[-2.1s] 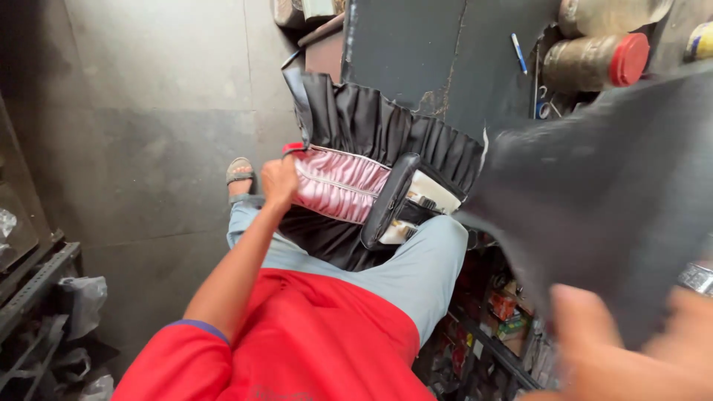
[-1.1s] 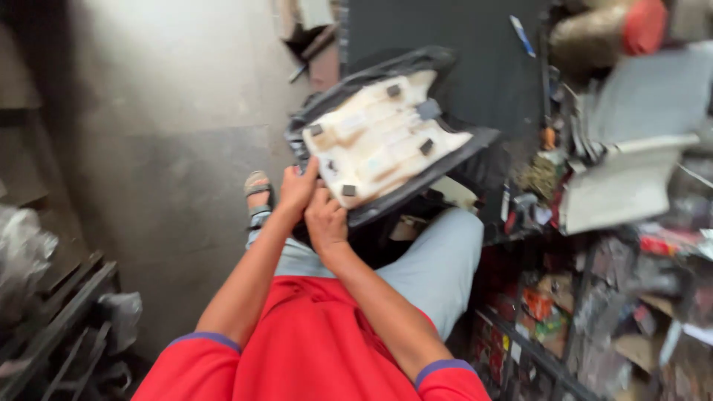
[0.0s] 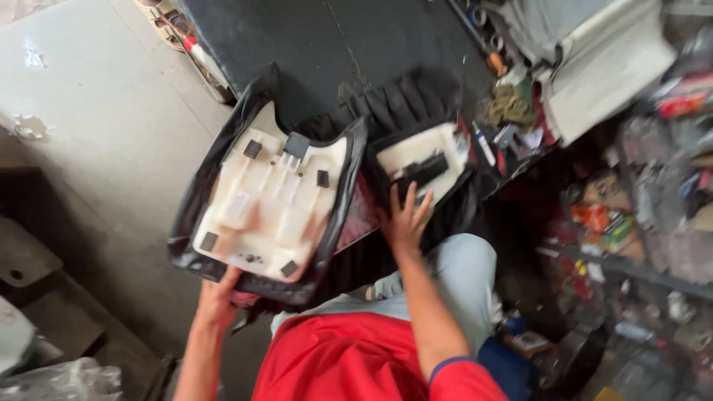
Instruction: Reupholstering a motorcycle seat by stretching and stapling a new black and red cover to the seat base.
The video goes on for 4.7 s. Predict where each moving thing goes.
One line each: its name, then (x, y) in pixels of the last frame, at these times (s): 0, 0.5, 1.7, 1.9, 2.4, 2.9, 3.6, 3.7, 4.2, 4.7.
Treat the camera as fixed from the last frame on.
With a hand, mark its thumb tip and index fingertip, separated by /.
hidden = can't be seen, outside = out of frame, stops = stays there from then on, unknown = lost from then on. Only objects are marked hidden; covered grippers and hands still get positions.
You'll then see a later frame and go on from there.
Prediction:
large black motorcycle seat with white base: (271, 200) (310, 204) (357, 254) (356, 251) (356, 260) (365, 262) (360, 258) (365, 268) (368, 262) (368, 260)
small black pillion seat with white base and strap: (421, 169) (452, 109) (448, 108) (445, 112) (449, 113) stops
black and red ruffled seat cover with pink lining: (362, 212) (481, 121) (457, 176) (441, 168) (424, 163) (408, 159) (399, 157) (401, 162) (394, 161) (405, 151)
left hand: (239, 265)/(235, 244) (291, 290)/(286, 278) (308, 305)/(307, 296) (307, 304)/(307, 290) (302, 308)/(301, 298) (310, 315)/(308, 294) (319, 321)/(316, 305) (321, 322)/(318, 309) (323, 315)/(322, 297) (324, 308)/(324, 291)
right hand: (379, 210)/(394, 185) (423, 164)/(430, 135) (429, 160)/(442, 128) (420, 165)/(430, 136) (425, 170)/(433, 143) (434, 172)/(441, 145) stops

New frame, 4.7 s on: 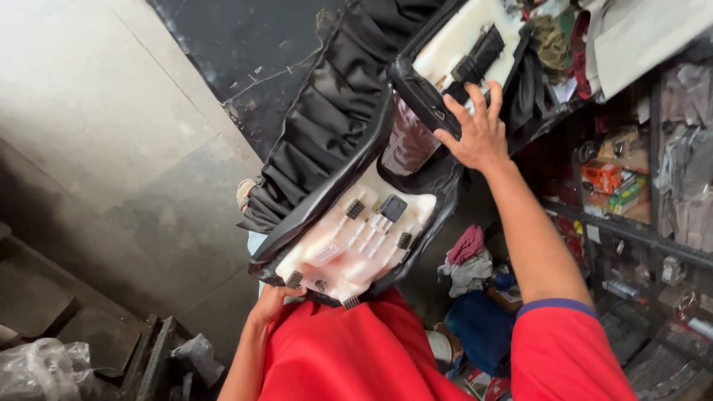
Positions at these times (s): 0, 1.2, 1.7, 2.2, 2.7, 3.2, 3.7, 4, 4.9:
large black motorcycle seat with white base: (354, 236) (350, 235) (369, 227) (348, 234) (338, 243) (332, 239) (332, 182) (338, 133) (339, 114)
small black pillion seat with white base and strap: (468, 56) (467, 59) hidden hidden hidden hidden (477, 80) stops
black and red ruffled seat cover with pink lining: (403, 139) (400, 141) (413, 132) (386, 145) (386, 147) (390, 162) (463, 181) (466, 128) (432, 65)
left hand: (303, 292)/(303, 271) (293, 277)/(296, 267) (289, 254)/(290, 253) (274, 268)/(280, 278) (275, 275)/(276, 276) (231, 278)/(276, 260) (210, 212)/(271, 195) (215, 157)/(268, 155) (242, 166)/(239, 173)
right hand: (438, 135)/(444, 100) (447, 142)/(447, 107) (424, 267)/(443, 252) (410, 264)/(437, 251) (333, 270)/(362, 225) (336, 224)/(360, 205) (370, 144)/(394, 133) (373, 95)/(396, 90) (367, 73)/(393, 73)

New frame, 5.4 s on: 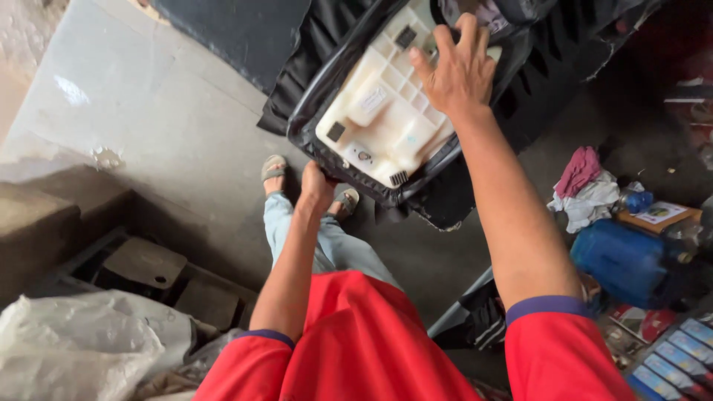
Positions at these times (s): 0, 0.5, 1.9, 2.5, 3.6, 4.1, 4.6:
large black motorcycle seat with white base: (396, 98) (404, 98) (395, 73) (404, 61) (394, 67) (378, 74) (369, 94)
black and red ruffled seat cover with pink lining: (490, 17) (311, 64) (312, 45) (315, 36) (478, 120) (447, 142) (422, 177)
left hand: (327, 155)/(336, 152) (323, 148)/(339, 146) (289, 152)/(300, 149) (321, 151)/(308, 144) (331, 157)/(387, 123) (328, 154)/(376, 116) (316, 148)/(380, 115)
right hand: (410, 52)/(437, 33) (414, 60)/(422, 57) (356, 35)/(408, 7) (355, 36)/(407, 12) (372, 202)/(358, 197) (363, 180)/(356, 170) (357, 199)/(348, 193)

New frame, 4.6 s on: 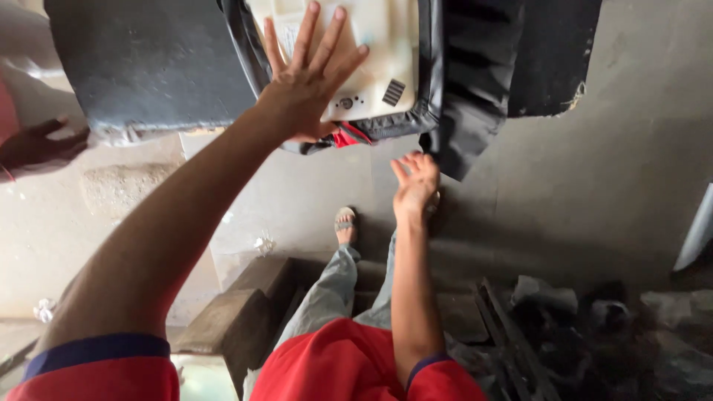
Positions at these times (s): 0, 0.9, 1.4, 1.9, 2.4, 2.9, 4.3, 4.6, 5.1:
large black motorcycle seat with white base: (340, 45) (336, 47) (334, 37) (331, 33) (339, 17) outside (345, 13) (338, 10) (346, 5)
black and red ruffled seat cover with pink lining: (474, 78) (471, 79) (474, 87) (477, 45) (477, 26) outside outside outside outside
metal staple gun with red handle: hidden hidden hidden hidden hidden hidden (618, 53) (411, 173) (409, 145)
left hand: (337, 139)/(367, 55) (332, 131)/(365, 47) (330, 131)/(365, 45) (321, 139)/(370, 51) (328, 145)/(369, 134) (341, 146)/(375, 138) (348, 147)/(383, 141) (344, 147)/(376, 137) (336, 141)/(380, 128)
right hand: (432, 157)/(420, 156) (420, 121)/(410, 121) (421, 170)/(418, 178) (437, 98)/(433, 120) (448, 92)/(429, 115) (411, 127)/(414, 107) (662, 108)/(605, 76) (401, 186)/(406, 196) (397, 146)/(404, 152)

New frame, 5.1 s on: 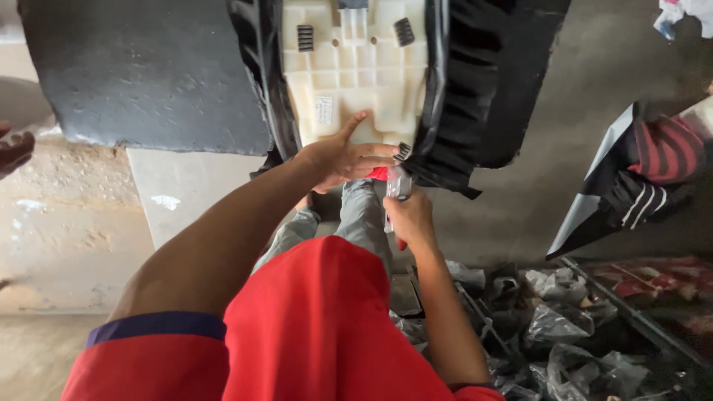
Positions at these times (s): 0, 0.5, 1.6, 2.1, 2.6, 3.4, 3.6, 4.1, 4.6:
large black motorcycle seat with white base: (352, 72) (357, 67) (343, 82) (359, 74) (358, 79) (350, 81) (353, 86) (371, 120) (353, 150)
black and red ruffled seat cover with pink lining: (468, 89) (473, 93) (451, 114) (483, 29) outside outside outside outside (432, 6)
metal staple gun with red handle: (398, 198) (402, 189) (355, 190) (562, 128) outside outside stops
left hand: (335, 184)/(371, 176) (328, 194)/(390, 178) (333, 184)/(389, 149) (339, 185)/(399, 143) (364, 166)/(393, 143) (451, 78)/(407, 104) outside (477, 52)/(465, 20) (456, 98)/(449, 71)
right hand: (388, 198)/(392, 200) (395, 199)/(397, 200) (348, 196)/(351, 200) (548, 145)/(558, 145) outside outside outside outside outside

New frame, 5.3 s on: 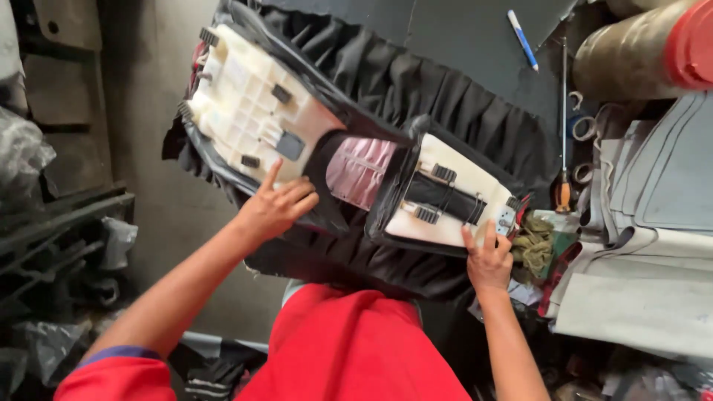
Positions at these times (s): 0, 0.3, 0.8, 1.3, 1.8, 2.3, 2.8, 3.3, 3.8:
large black motorcycle seat with white base: (256, 111) (265, 112) (259, 114) (256, 104) (243, 100) (249, 99) (258, 104) stops
small black pillion seat with white base and strap: (443, 195) (447, 192) (441, 175) (443, 194) (448, 198) (450, 198) (452, 198) (455, 199) (455, 202)
black and red ruffled seat cover with pink lining: (359, 173) (369, 166) (364, 144) (360, 161) (358, 167) (360, 162) (367, 152) (360, 141) (380, 101)
left hand: (299, 207)/(315, 197) (319, 197)/(330, 187) (323, 196)/(338, 183) (303, 205)/(318, 191) (300, 199)/(317, 183) (307, 196)/(321, 180) (309, 205)/(328, 183) (419, 183)/(435, 135) (414, 177)/(422, 132)
right hand: (478, 246)/(464, 226) (475, 247)/(464, 223) (371, 184)/(392, 173) (347, 222)/(364, 208) (355, 221)/(369, 210) (360, 220)/(368, 211) (349, 226)/(349, 182) (354, 230)/(351, 195) (509, 243)/(517, 244)

